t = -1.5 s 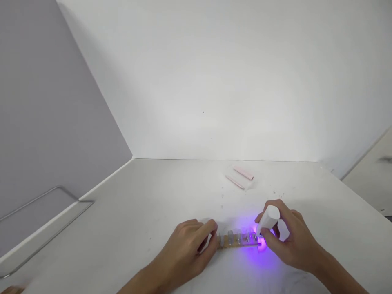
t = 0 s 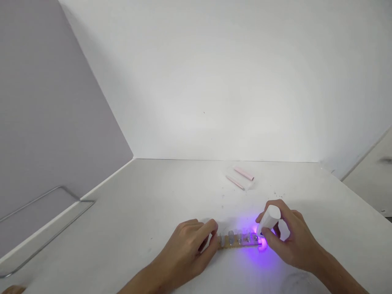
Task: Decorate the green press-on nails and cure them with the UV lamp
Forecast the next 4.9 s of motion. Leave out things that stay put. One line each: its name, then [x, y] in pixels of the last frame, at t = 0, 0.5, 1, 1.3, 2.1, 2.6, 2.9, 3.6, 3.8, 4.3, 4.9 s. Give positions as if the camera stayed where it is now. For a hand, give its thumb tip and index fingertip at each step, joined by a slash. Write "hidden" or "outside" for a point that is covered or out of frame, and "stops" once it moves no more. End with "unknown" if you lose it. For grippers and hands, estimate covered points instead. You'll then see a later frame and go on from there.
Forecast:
white handheld UV lamp: [268, 220] [268, 220] [269, 220] [269, 220] [269, 220] [273, 202] [275, 201] [267, 208] [266, 208] [260, 208] [258, 213]
wooden stand with silver-gray nails: [239, 240] [239, 240] [239, 240] [239, 240] [239, 240] [239, 240] [239, 240] [238, 241] [237, 234] [241, 231] [240, 231]
left hand: [212, 232]/[210, 242] [211, 231]/[210, 242] [212, 231]/[211, 241] [212, 231]/[211, 241] [211, 231]/[209, 242] [209, 235]/[208, 242] [212, 258]/[217, 233] [217, 249]/[218, 244] [223, 240]/[216, 234] [223, 239]/[212, 234] [222, 238]/[212, 231]
right hand: [266, 228]/[262, 222] [266, 229]/[262, 223] [266, 229]/[262, 221] [267, 229]/[262, 221] [265, 227]/[262, 218] [273, 194]/[275, 178] [276, 190]/[276, 178] [267, 211]/[260, 205] [267, 211]/[259, 205] [264, 214]/[256, 205] [264, 220]/[255, 214]

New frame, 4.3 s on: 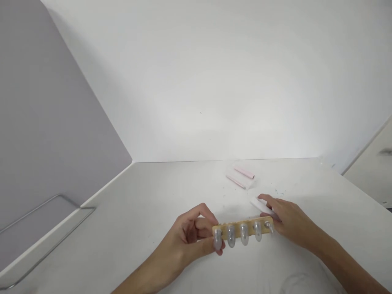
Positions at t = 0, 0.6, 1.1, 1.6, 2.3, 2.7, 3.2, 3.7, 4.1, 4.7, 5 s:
white handheld UV lamp: [262, 206] [260, 211] [263, 210] [259, 207] [260, 208] [260, 207] [268, 223] [280, 210] [267, 222] [264, 222] [261, 225]
wooden stand with silver-gray nails: [243, 230] [242, 230] [233, 216] [233, 219] [232, 220] [232, 219] [233, 220] [240, 238] [242, 246] [240, 251] [243, 259]
left hand: [224, 240]/[214, 235] [223, 238]/[213, 232] [220, 225]/[210, 222] [224, 227]/[211, 225] [224, 225]/[211, 225] [222, 224]/[210, 224] [222, 225]/[210, 224] [221, 243]/[212, 237] [223, 250]/[215, 241] [224, 251]/[214, 244] [228, 262]/[217, 252]
right hand: [266, 211]/[258, 203] [267, 217]/[257, 212] [268, 211]/[266, 213] [264, 211]/[255, 205] [264, 212]/[257, 204] [265, 212]/[258, 205] [272, 223]/[265, 233] [280, 206]/[269, 209] [263, 250]/[254, 229] [260, 248]/[248, 229] [255, 258]/[245, 232]

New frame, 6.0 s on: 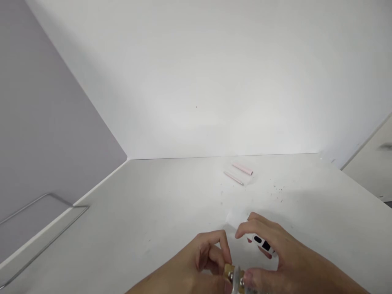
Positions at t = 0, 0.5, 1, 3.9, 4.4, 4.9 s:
white handheld UV lamp: [252, 234] [248, 239] [264, 199] hidden [247, 170] [234, 169]
wooden stand with silver-gray nails: [243, 283] [241, 284] [239, 227] hidden hidden hidden
left hand: outside/[225, 270] outside/[226, 272] [219, 237]/[210, 230] unknown
right hand: [245, 282]/[233, 245] [242, 277]/[230, 254] [261, 204]/[273, 221] unknown

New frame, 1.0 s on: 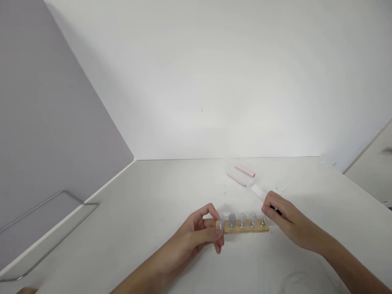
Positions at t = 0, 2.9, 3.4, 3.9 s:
white handheld UV lamp: [265, 199] hidden [250, 172] [237, 171]
wooden stand with green nails: [27, 291] hidden hidden outside

